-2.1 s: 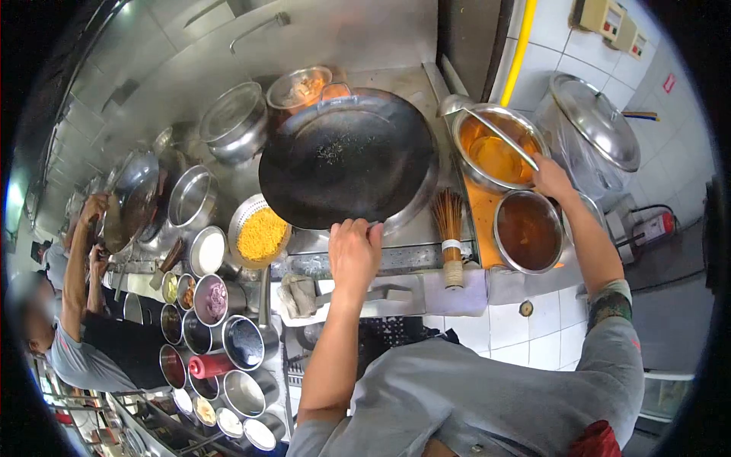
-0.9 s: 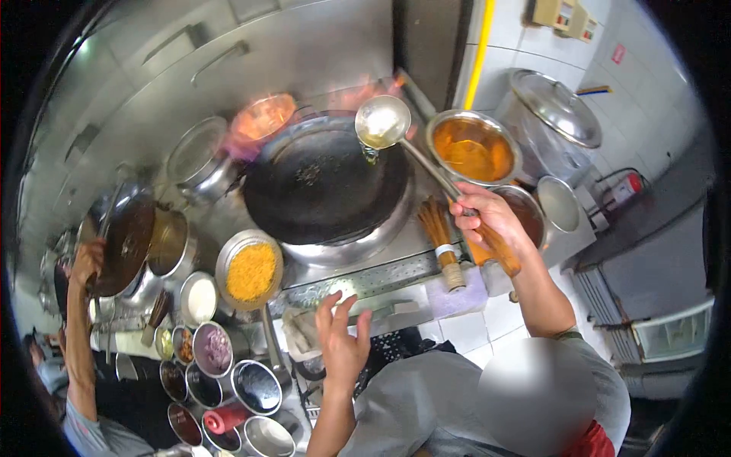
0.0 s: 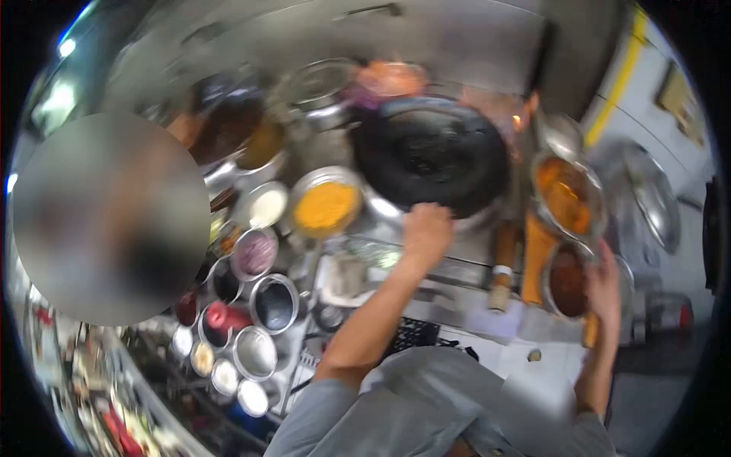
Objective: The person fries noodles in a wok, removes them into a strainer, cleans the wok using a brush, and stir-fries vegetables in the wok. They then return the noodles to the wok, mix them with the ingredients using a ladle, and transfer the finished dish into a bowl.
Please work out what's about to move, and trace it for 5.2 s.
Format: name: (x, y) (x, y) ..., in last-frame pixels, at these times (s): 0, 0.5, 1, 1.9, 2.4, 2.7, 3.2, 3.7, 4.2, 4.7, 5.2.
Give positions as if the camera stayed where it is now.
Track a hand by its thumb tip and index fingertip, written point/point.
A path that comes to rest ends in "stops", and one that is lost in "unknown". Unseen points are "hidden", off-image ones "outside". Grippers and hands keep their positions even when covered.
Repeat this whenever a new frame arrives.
steel ladle with wooden grip: (583, 206) (489, 176) (462, 174) (562, 189) stops
handful of sliced red onion: hidden hidden hidden hidden (280, 247) (282, 243) (273, 224) (383, 131) (433, 154) stops
left hand: (456, 224)/(446, 219) (428, 296)/(422, 271) (347, 364)/(340, 356) (310, 373)/(304, 366) (278, 396)/(275, 390) (276, 393)/(274, 388) (276, 387)/(274, 382) (296, 368)/(293, 362) (311, 367)/(307, 358) outside outside
right hand: (590, 269)/(597, 242) (502, 208)/(498, 186) (487, 220)/(483, 198) (268, 261)/(264, 248) (263, 265)/(256, 252) (264, 257)/(261, 247) (249, 233)/(248, 226) (360, 132)/(359, 130) (311, 134)/(307, 131) (235, 231)/(237, 226) (209, 294)/(212, 293)

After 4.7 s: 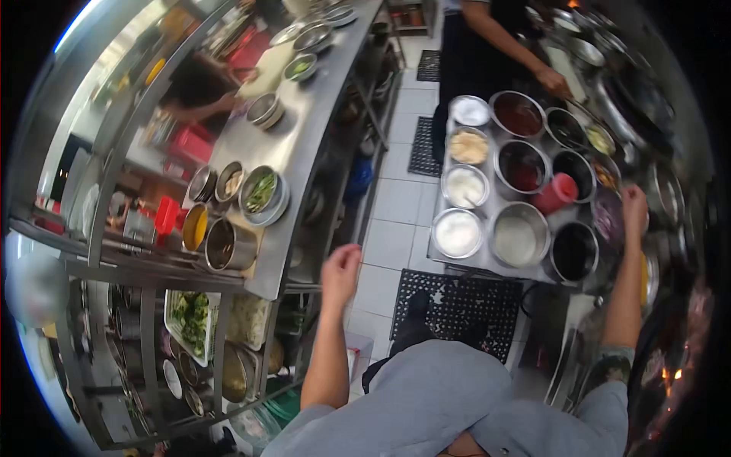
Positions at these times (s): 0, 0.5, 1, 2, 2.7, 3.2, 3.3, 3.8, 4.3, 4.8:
steel ladle with wooden grip: outside outside outside outside outside outside outside hidden (644, 416) (643, 422)
small steel bowl: (260, 190) (258, 193) (397, 141) (533, 198) (534, 193) (617, 231) (656, 268) (690, 321) (684, 320) (686, 334)
mixed sliced vegetables: (260, 190) (258, 193) (397, 143) (522, 197) (515, 197) (598, 226) (639, 258) (686, 314) (676, 309) (678, 322)
left hand: (358, 254)/(358, 248) (251, 210)/(260, 208) (376, 164)/(382, 156) (488, 197)/(487, 191) (487, 194)/(483, 188) (572, 219)/(570, 211) (614, 245)/(612, 241) (673, 290)/(673, 287) (663, 288)/(663, 287) (671, 305)/(670, 303)
right hand: (624, 190)/(627, 190) (618, 208)/(613, 205) outside/(622, 453) (684, 332)/(687, 332) (611, 249)/(608, 250) unknown

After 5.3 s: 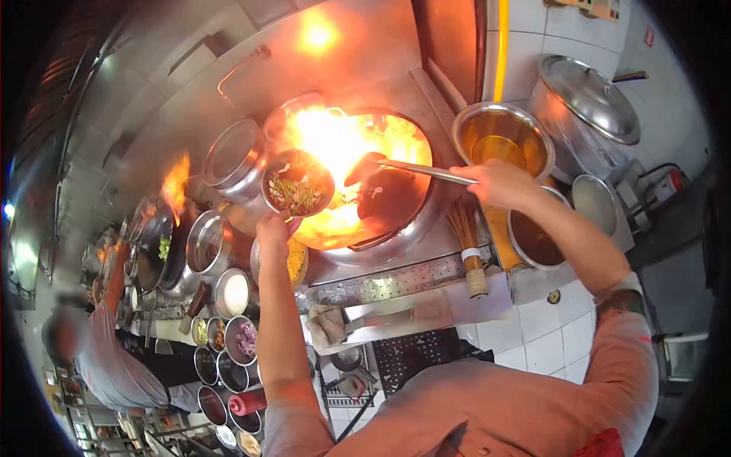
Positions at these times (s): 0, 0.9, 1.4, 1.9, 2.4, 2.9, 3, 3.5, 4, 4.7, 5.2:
black wok: (356, 179) (356, 179) (356, 179) (356, 179) (356, 179) (356, 179) (356, 179) (356, 179) (354, 185) (354, 199) (354, 200)
steel ladle with wooden grip: (417, 169) (437, 143) (301, 356) outside outside outside outside (243, 366) (371, 183) (336, 253) (327, 260)
small steel bowl: (298, 183) (312, 144) (192, 338) outside outside outside outside hidden hidden hidden hidden
mixed sliced vegetables: (296, 192) (357, 190) (357, 190) (357, 190) (357, 190) (357, 190) (357, 190) (357, 190) (362, 196) (347, 200) (335, 204)
left hand: (288, 209)/(287, 209) (308, 175)/(302, 171) (223, 353)/(223, 350) outside outside outside outside (330, 394)/(309, 377) (389, 251)/(375, 250) (363, 278)/(353, 279) (354, 278)/(343, 281)
right hand: (473, 189)/(455, 170) (503, 179)/(483, 157) (443, 228)/(427, 215) outside/(278, 456) outside/(285, 442) outside/(278, 445) outside/(271, 449) (342, 330)/(325, 302) (468, 195)/(442, 175) (495, 213)/(464, 193) (483, 214)/(458, 191)

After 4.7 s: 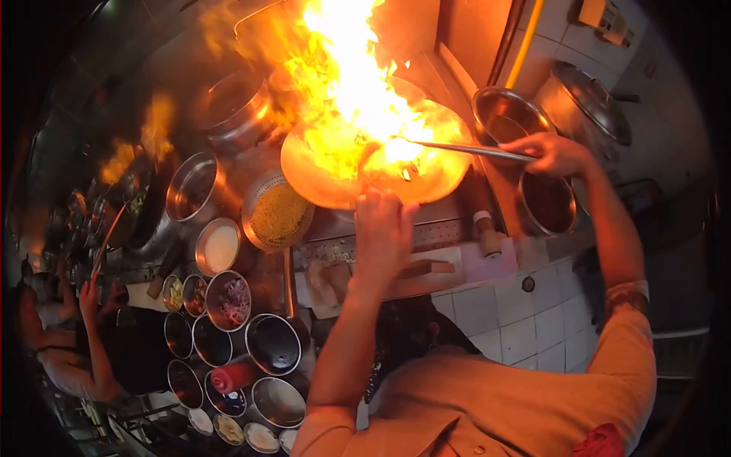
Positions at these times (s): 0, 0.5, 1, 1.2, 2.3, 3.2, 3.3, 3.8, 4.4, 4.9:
black wok: (376, 149) (377, 148) (369, 134) (375, 142) (368, 130) (375, 144) (377, 152) (374, 133) (376, 138) (372, 149)
steel ladle with wooden grip: (445, 146) (448, 143) (476, 142) (458, 144) (448, 126) (441, 117) (449, 133) (434, 106) (436, 119) (451, 123)
mixed sliced vegetables: (370, 148) (361, 148) (365, 137) (366, 137) (368, 137) (352, 110) (355, 123) (367, 143) (372, 141) (360, 115)
left hand: (412, 210)/(400, 211) (405, 208)/(393, 211) (391, 194)/(382, 193) (414, 202)/(406, 203) (411, 187)/(402, 182) (412, 223)/(404, 220) (415, 212)/(407, 209) (406, 196)/(398, 194) (415, 215)/(407, 214) (406, 218)/(399, 216)
right hand: (527, 168)/(501, 147) (518, 167)/(497, 144) (550, 170)/(524, 146) (541, 168)/(511, 147) (498, 145)/(478, 128) (513, 141)/(488, 122) (527, 146)/(501, 127) (505, 145)/(483, 120) (512, 145)/(486, 124) (520, 147)/(499, 126)

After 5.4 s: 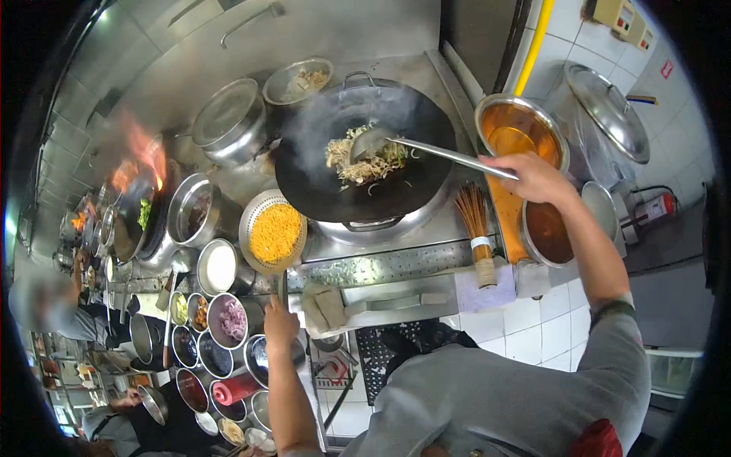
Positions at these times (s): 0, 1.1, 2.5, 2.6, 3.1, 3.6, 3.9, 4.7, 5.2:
steel ladle with wooden grip: (434, 151) (420, 150) (235, 321) (223, 351) (232, 371) (225, 349) (287, 229) (455, 168) (473, 155)
mixed sliced vegetables: (364, 157) (367, 172) stops
perforated steel strainer: (273, 231) (316, 139) (270, 238) stops
yellow fried noodles: (274, 233) (334, 143) (366, 147) stops
red squeeze bottle: (234, 388) hidden (229, 392) (224, 394) (224, 456) (229, 454) (238, 415) (297, 197) (280, 201)
left hand: (290, 310)/(271, 294) (308, 240)/(305, 235) (232, 379)/(218, 400) (226, 382)/(213, 398) (220, 449)/outside (234, 448)/(206, 454) (249, 409)/(207, 390) (329, 185)/(317, 169) (316, 182)/(310, 176)
right hand: (502, 178)/(479, 155) (466, 202)/(445, 185) (307, 354)/(288, 322) (289, 375)/(268, 348) (273, 382)/(253, 361) (285, 373)/(270, 349) (375, 312)/(354, 257) (495, 244)/(486, 204) (513, 231)/(505, 193)

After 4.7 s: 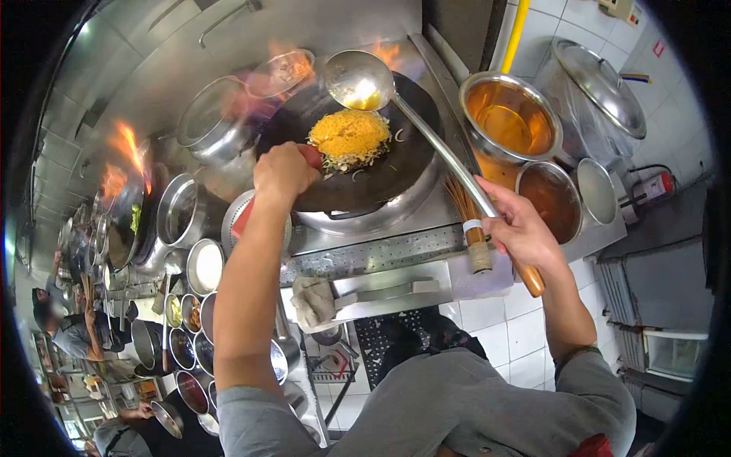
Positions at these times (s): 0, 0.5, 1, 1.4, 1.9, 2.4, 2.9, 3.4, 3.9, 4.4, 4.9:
black wok: (348, 143) (348, 143) (348, 143) (348, 143) (348, 143) (348, 143) (348, 143) (348, 143) (354, 148) (348, 139) (352, 162)
steel ladle with wooden grip: (436, 146) (456, 132) (468, 129) (470, 127) (474, 121) (468, 115) (380, 146) (398, 156) (429, 137) (411, 126) (425, 126)
mixed sliced vegetables: (348, 160) (348, 160) (348, 160) (348, 160) (348, 160) (348, 160) (348, 160) (356, 170) (372, 172) (358, 135) (346, 155)
yellow fried noodles: (348, 134) (348, 134) (348, 134) (348, 134) (348, 134) (348, 134) (348, 134) (323, 139) (335, 154) (317, 133) (320, 111)
red squeeze bottle: (274, 189) (257, 195) (246, 187) (254, 184) (263, 146) (267, 177) (190, 384) (223, 392) stops
left hand: (308, 173)/(295, 159) (294, 172)/(288, 166) (289, 159)/(275, 159) (293, 163)/(286, 163) (307, 117)/(296, 121) (312, 151)/(303, 147) (189, 365)/(167, 367) (226, 377)/(210, 392) (391, 228)/(381, 232) (383, 245)/(376, 247) (385, 264)/(379, 263)
right hand: (485, 226)/(473, 183) (505, 211)/(493, 171) (518, 210)/(506, 169) (519, 209)/(507, 169) (526, 205)/(515, 164) (517, 189)/(505, 149) (442, 177)/(421, 152) (486, 189)/(454, 166) (521, 153)/(488, 134) (505, 149)/(473, 131) (520, 145)/(484, 124)

